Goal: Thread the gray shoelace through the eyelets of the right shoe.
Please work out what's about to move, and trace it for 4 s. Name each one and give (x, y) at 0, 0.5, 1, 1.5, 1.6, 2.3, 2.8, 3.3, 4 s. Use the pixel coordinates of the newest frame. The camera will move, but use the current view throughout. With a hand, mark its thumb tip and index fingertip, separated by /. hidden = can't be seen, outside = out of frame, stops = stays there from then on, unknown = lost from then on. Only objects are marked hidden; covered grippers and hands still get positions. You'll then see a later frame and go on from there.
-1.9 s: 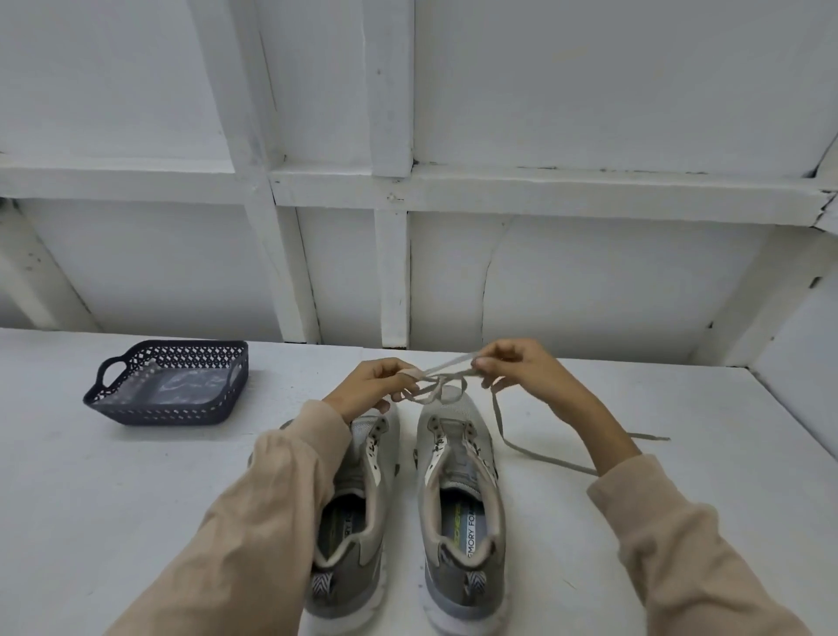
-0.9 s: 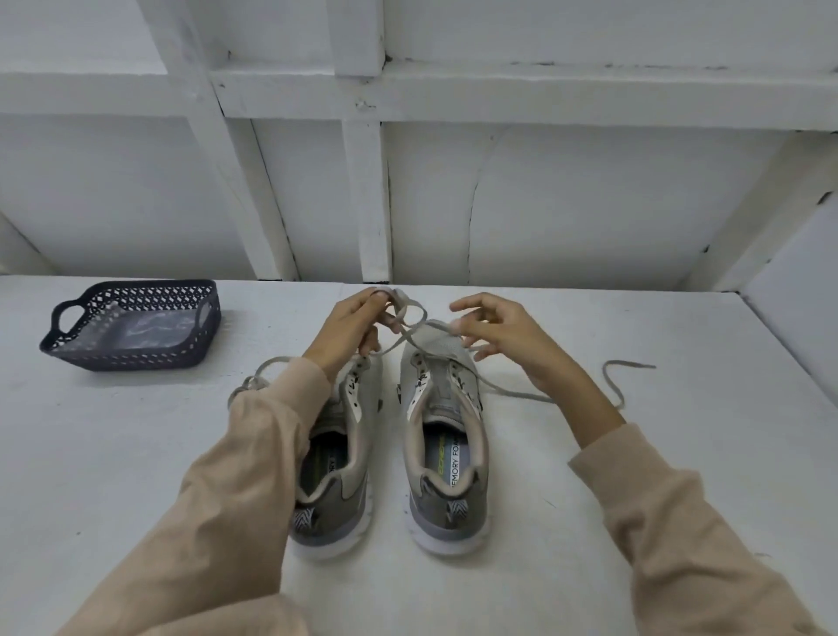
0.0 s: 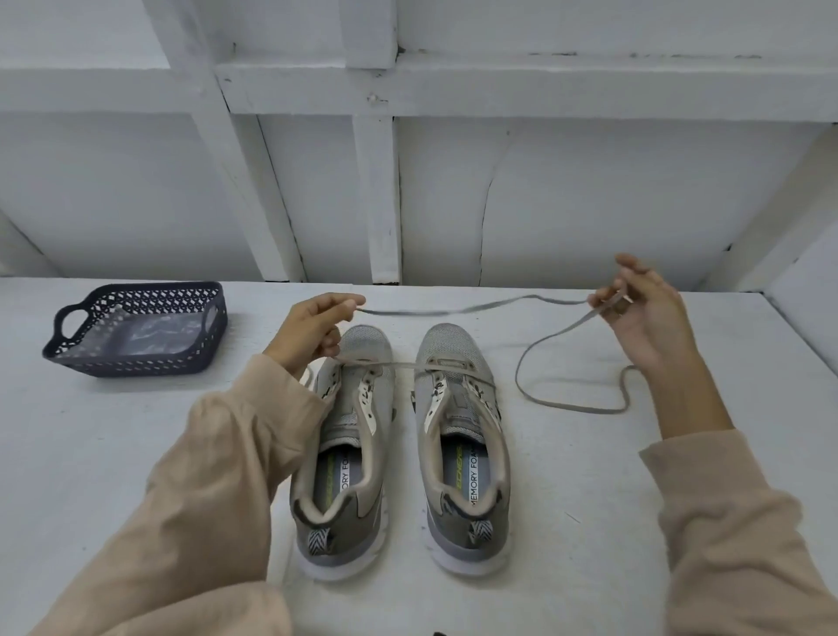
gray shoelace: (537, 299) (487, 365) (494, 341) (491, 363) (501, 364) (560, 243) (556, 317) (600, 316) (600, 316)
left hand: (352, 305)/(364, 302) (412, 310)/(424, 306) (404, 330)/(411, 335) (438, 315)/(441, 331) (436, 312)/(438, 329) (320, 281)/(328, 293) (394, 276)/(395, 291) (434, 318)/(441, 326) (418, 354)/(417, 344)
right hand: (618, 273)/(617, 260) (482, 317)/(478, 291) (488, 295)/(479, 301) (436, 335)/(426, 308) (447, 314)/(440, 315) (593, 234)/(584, 228) (538, 283)/(545, 253) (475, 298)/(473, 291) (443, 370)/(440, 370)

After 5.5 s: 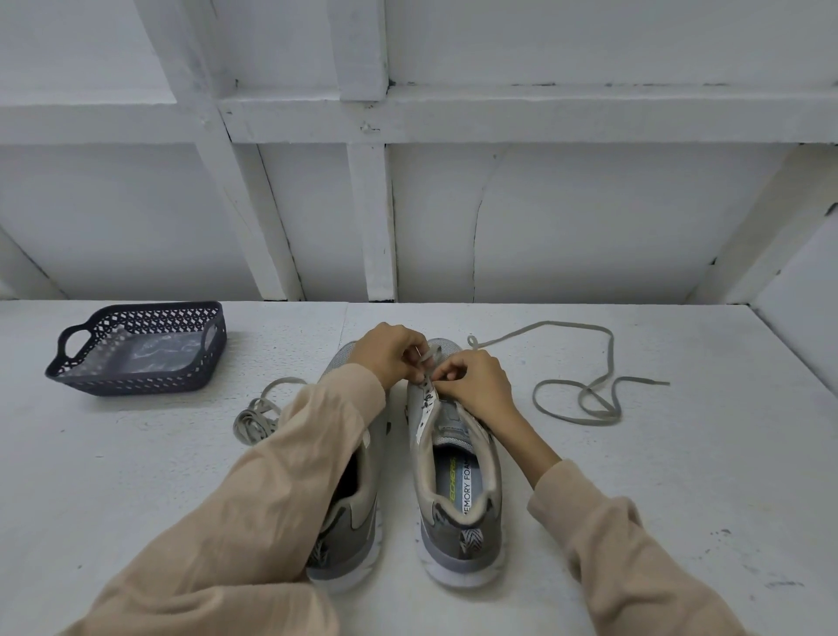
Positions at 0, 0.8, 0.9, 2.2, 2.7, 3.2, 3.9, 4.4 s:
gray shoelace: (596, 328) (597, 327) (598, 327) (601, 332) (540, 361) (557, 327) stops
left hand: (416, 384)/(425, 367) (440, 375)/(427, 336) (438, 378)/(430, 339) (442, 336)/(452, 350) (433, 343)/(444, 351) (452, 372)/(446, 375) (455, 382)/(453, 376) (453, 388)/(455, 380)
right hand: (433, 385)/(430, 381) (438, 383)/(439, 380) (449, 370)/(452, 370) (633, 381)/(634, 389) (525, 329)/(514, 327) (475, 371)/(470, 378) (480, 370)/(476, 373) (477, 370)/(476, 374)

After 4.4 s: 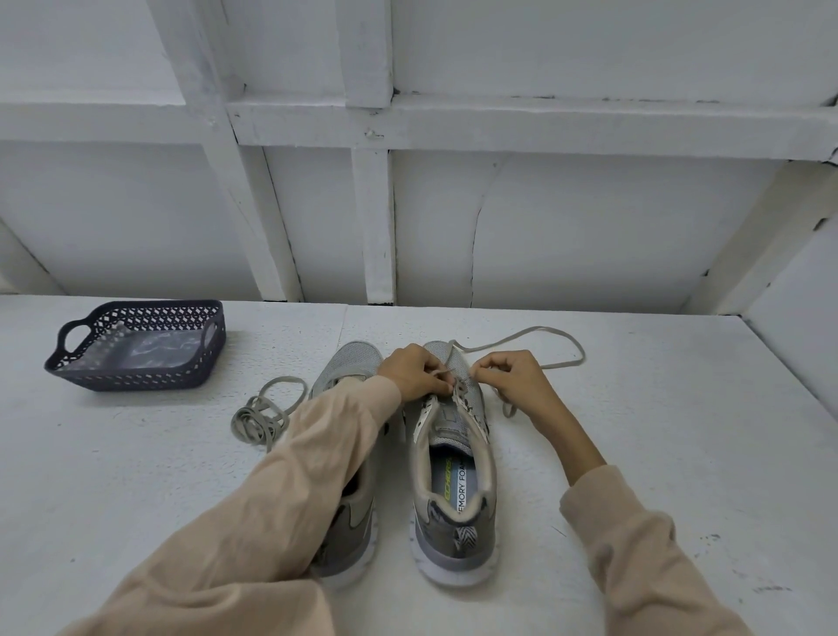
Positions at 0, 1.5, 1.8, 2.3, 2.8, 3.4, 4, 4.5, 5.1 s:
gray shoelace: (553, 332) (551, 330) (552, 330) (552, 329) (546, 327) (546, 327) (498, 364) (493, 362) (459, 333)
left hand: (450, 391)/(452, 382) (453, 372)/(447, 366) (450, 373)/(439, 367) (445, 371)/(433, 366) (436, 370)/(431, 363) (442, 363)/(438, 373) (462, 393)/(422, 332) (466, 371)/(446, 331) (469, 362)/(475, 366)
right hand: (474, 373)/(472, 377) (450, 377)/(463, 381) (450, 382)/(464, 375) (463, 379)/(465, 368) (442, 369)/(445, 370) (446, 355)/(445, 348) (446, 324)/(445, 319) (438, 305)/(436, 303) (452, 212)/(450, 208)

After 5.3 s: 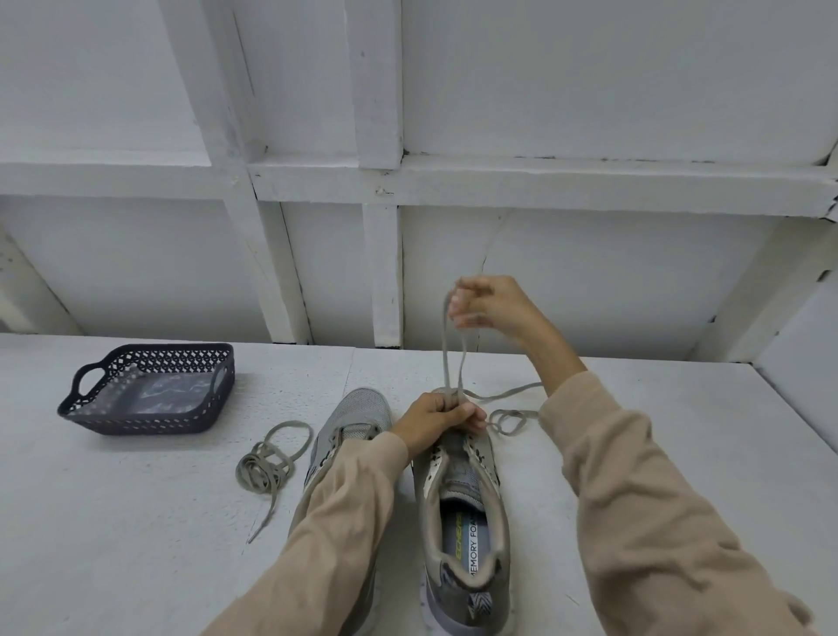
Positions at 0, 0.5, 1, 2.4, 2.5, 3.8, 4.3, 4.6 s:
gray shoelace: (465, 389) (500, 419) (459, 369) (457, 342) (451, 344) (452, 366) stops
left hand: (469, 408)/(482, 418) (472, 411)/(484, 414) (470, 409)/(481, 415) (474, 433)/(479, 414) (471, 422)/(479, 413) (473, 440)/(478, 404) (474, 409)/(475, 390) (451, 344)/(454, 340)
right hand: (455, 306)/(457, 292) (436, 388)/(453, 401) (455, 290)/(453, 289) (458, 255)/(458, 260) (452, 290)/(454, 297) (439, 324)/(446, 336) (440, 318)/(448, 328) (453, 321)/(452, 321)

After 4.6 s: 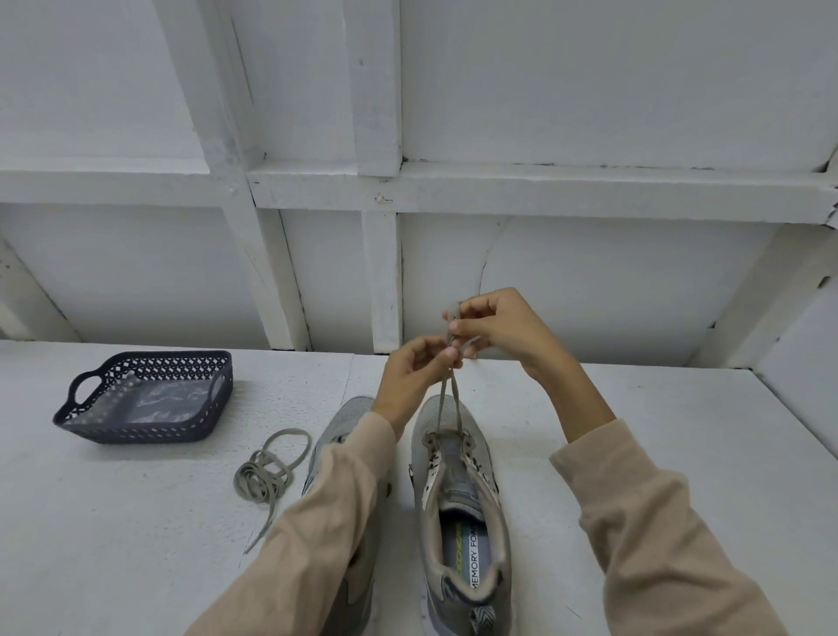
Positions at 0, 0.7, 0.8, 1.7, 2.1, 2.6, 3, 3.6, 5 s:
gray shoelace: (450, 374) (455, 337) (456, 330) (411, 371) (425, 380) (427, 379) (424, 387) (440, 401) (444, 421)
left hand: (450, 353)/(454, 349) (465, 287)/(462, 280) (475, 272)/(472, 264) (390, 347)/(394, 351) (395, 321)/(401, 316) (400, 318)/(407, 314) (412, 348)/(400, 321) (410, 408)/(422, 399) (427, 438)/(435, 419)
right hand: (452, 329)/(451, 330) (472, 243)/(467, 240) (472, 230)/(467, 234) (549, 311)/(542, 303) (475, 393)/(491, 403) (462, 400)/(460, 401) (425, 358)/(429, 357) (455, 386)/(452, 392) (485, 437)/(477, 437)

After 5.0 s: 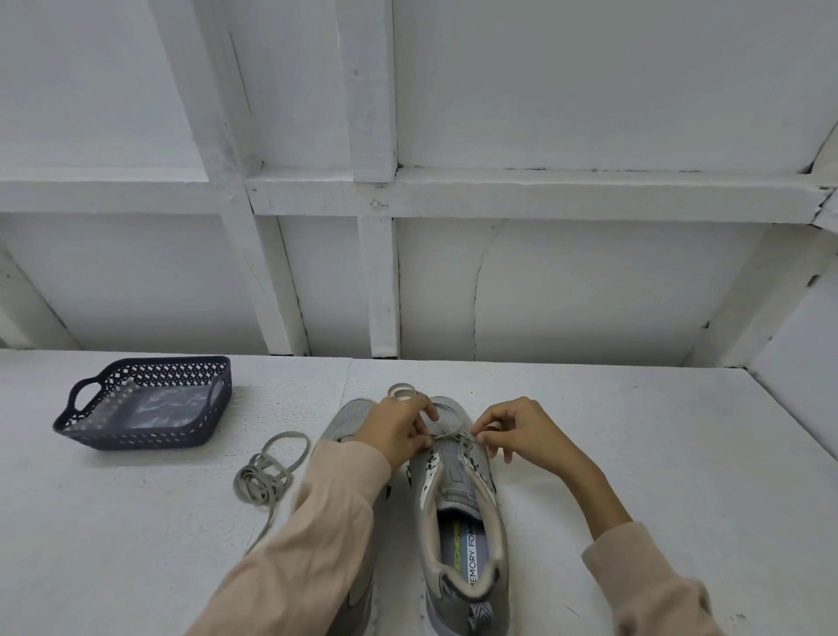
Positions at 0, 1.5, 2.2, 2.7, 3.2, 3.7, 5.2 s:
gray shoelace: (441, 422) (438, 415) (405, 398) (406, 398) (433, 413) (427, 406) (445, 362)
left hand: (425, 439)/(433, 420) (436, 439)/(432, 433) (436, 428)/(435, 414) (448, 439)/(445, 430) (449, 447)/(440, 423) (471, 448)/(456, 413) (476, 414)/(485, 427)
right hand: (482, 438)/(474, 437) (467, 440)/(464, 435) (462, 433)/(458, 431) (450, 437)/(448, 432) (452, 439)/(446, 425) (459, 435)/(447, 430) (453, 298)/(443, 290)

